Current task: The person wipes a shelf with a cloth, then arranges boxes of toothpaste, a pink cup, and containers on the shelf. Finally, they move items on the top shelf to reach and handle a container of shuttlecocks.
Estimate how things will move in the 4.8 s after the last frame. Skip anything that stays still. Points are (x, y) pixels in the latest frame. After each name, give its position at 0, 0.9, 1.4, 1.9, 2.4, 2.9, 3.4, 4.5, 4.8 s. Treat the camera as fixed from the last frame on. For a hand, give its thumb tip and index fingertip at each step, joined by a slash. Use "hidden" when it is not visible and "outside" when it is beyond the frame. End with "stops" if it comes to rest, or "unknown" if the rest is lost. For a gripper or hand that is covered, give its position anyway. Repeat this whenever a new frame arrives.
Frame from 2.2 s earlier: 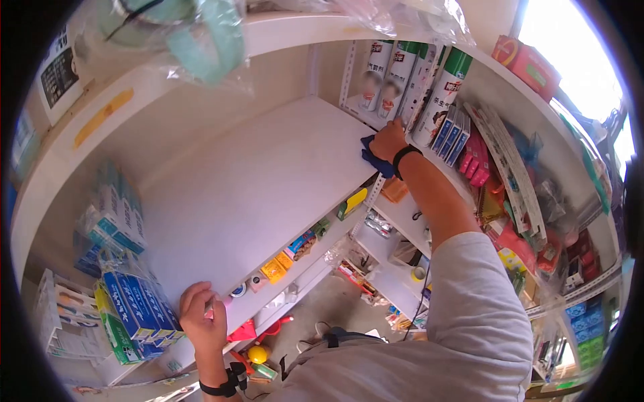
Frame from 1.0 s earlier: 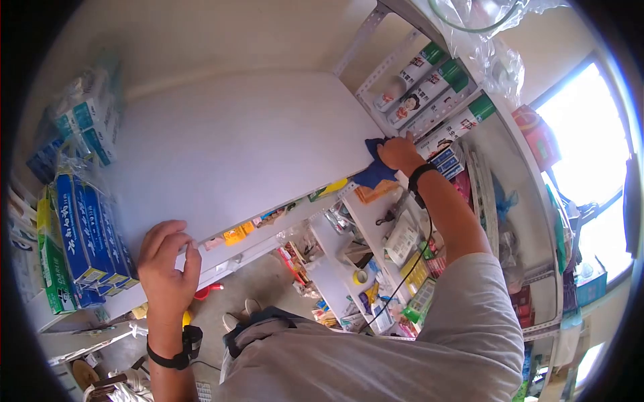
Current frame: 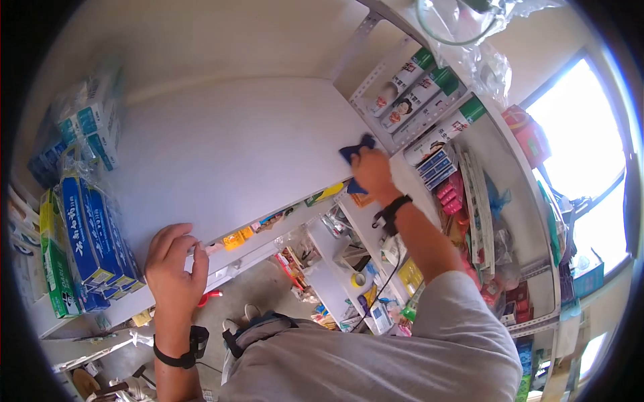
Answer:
dark blue cloth: (356, 159) (353, 141) (330, 103) (327, 96) (367, 145) (228, 307) (232, 297) (143, 295) (136, 293)
left hand: (195, 248)/(193, 245) (193, 249)/(194, 244) (197, 249)/(195, 244) (198, 247)/(195, 242) (202, 251)/(200, 242) (203, 286)/(200, 273) (223, 299)/(220, 285) (134, 316)/(126, 300) (135, 313)/(119, 304)
right hand: (354, 159)/(361, 158) (349, 137)/(363, 133) (325, 100)/(334, 97) (324, 90)/(337, 90) (361, 150)/(365, 140) (226, 298)/(223, 285) (257, 286)/(253, 279) (301, 308)/(302, 305) (313, 310)/(313, 306)

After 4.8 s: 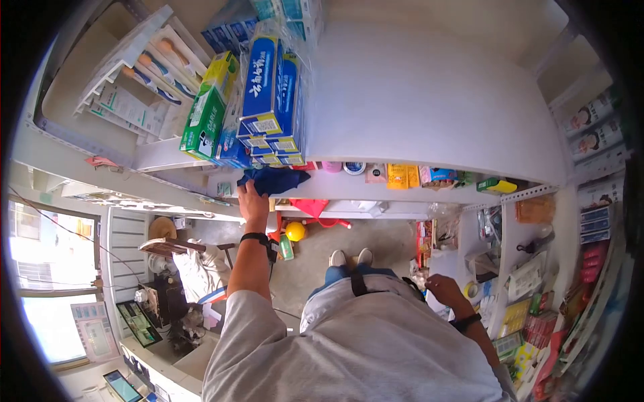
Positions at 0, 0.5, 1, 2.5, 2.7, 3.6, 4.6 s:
wrapped pack of teal and white toothpaste boxes: (294, 14) (294, 14) (294, 14) (558, 127) (565, 141) (562, 135) (563, 129)
left hand: (263, 195)/(253, 181) (263, 191)/(265, 183) (296, 237)/(299, 232) (308, 255)/(309, 253) (316, 249)/(317, 246) (312, 258)/(312, 255) (292, 275)/(294, 274)
right hand: (424, 288)/(426, 284) (420, 270)/(422, 266) (418, 119)/(409, 65) (568, 91)/(573, 90) (574, 102)/(575, 98) (572, 152)/(591, 128) (581, 144)/(583, 92)

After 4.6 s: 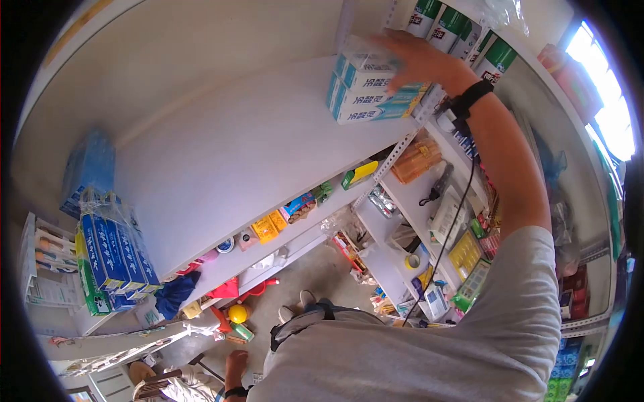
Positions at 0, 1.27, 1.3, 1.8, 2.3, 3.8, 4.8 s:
wrapped pack of teal and white toothpaste boxes: (372, 85) (374, 111) (375, 112) (392, 97) stops
wrapped pack of dark blue toothpaste boxes: (116, 251) (116, 251) (116, 251) (116, 251) (116, 251) (199, 169) (311, 125)
left hand: (246, 355)/(248, 354) (247, 347)/(250, 347) (246, 347)/(249, 347) (205, 327)/(199, 321) (149, 283)/(88, 279) (195, 233)/(163, 187) (286, 172)/(263, 114)
right hand: (399, 83)/(371, 35) (380, 105)/(351, 96) (380, 106)/(351, 96) (272, 220)/(244, 190) (243, 246)/(222, 218) (325, 194)/(330, 163) (352, 220)/(360, 195)

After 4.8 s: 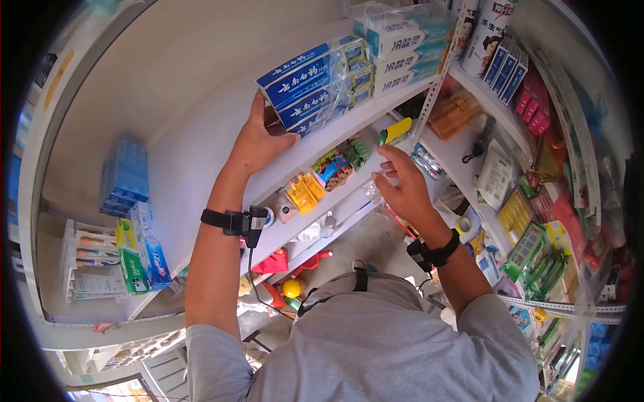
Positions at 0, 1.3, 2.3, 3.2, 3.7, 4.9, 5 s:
green and yellow Darlie toothpaste boxes: (130, 256) (130, 256) (130, 256) (187, 182) (218, 152) (179, 238) (177, 238)
white and blue Crest toothpaste boxes: (150, 246) (150, 246) (150, 246) (217, 193) (245, 173) (251, 168) (251, 168)
left hand: (297, 136)/(265, 87) (118, 170)/(98, 167) (162, 281)/(121, 298) (197, 241)/(148, 205) (212, 218)/(172, 165) (166, 269)/(148, 247) (160, 271)/(142, 251)
right hand: (376, 178)/(381, 150) (286, 210)/(275, 196) (273, 208)/(255, 187) (278, 199)/(265, 181) (313, 202)/(305, 185) (289, 205)/(273, 191) (302, 209)/(289, 195)

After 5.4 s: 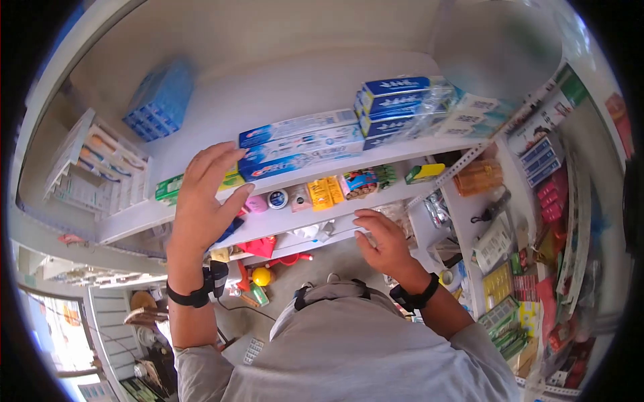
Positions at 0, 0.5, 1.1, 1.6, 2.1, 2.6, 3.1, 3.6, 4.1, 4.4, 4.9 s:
green and yellow Darlie toothpaste boxes: (186, 185) (186, 185) (186, 185) (199, 181) (172, 151) (298, 128) stops
pack of light blue Crest toothpaste boxes: (167, 99) (167, 99) (167, 99) (167, 99) (167, 99) (167, 99) (167, 99) (174, 91) (208, 92) (204, 89) (257, 90)
left hand: (242, 190)/(238, 155) (359, 120)/(357, 86) (379, 107)/(379, 75) (178, 207)/(176, 175) (148, 187)/(145, 162) (260, 158)/(256, 112) (175, 107)/(164, 95) (178, 97)/(156, 87) (220, 71)/(199, 77) (178, 78)/(191, 55) (260, 84)/(259, 63)
right hand: (358, 235)/(359, 223) (399, 226)/(401, 219) (473, 161)/(481, 148) (413, 173)/(413, 160) (400, 215)/(401, 207) (403, 235)/(404, 227) (391, 237)/(389, 229) (390, 243)/(390, 236) (388, 245)/(387, 239) (390, 250)/(390, 246) (384, 255)/(386, 251)

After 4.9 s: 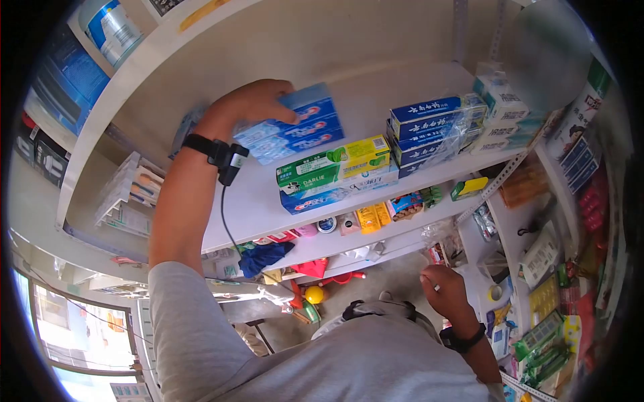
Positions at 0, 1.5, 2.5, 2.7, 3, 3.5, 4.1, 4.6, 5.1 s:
pack of light blue Crest toothpaste boxes: (292, 126) (231, 154) (311, 128) (314, 130) (321, 130) stops
pack of light blue Crest toothpaste boxes: (187, 128) (187, 128) (187, 128) (187, 128) (187, 128) (201, 136) (304, 91) (319, 95) (319, 95)
left hand: (292, 123)/(289, 100) (207, 177)/(203, 136) (273, 169)/(274, 130) (275, 171)/(276, 129) (251, 145)/(254, 112) (201, 138)/(183, 131) (281, 108)/(287, 80) (281, 89)/(278, 73) (306, 208)/(264, 176)
right hand: (424, 279)/(426, 275) (398, 283)/(398, 279) (397, 292)/(398, 288) (391, 286)/(391, 283) (384, 277)/(384, 274) (397, 284)/(398, 281) (396, 289)/(397, 285) (397, 281)/(398, 277) (413, 263)/(415, 259)

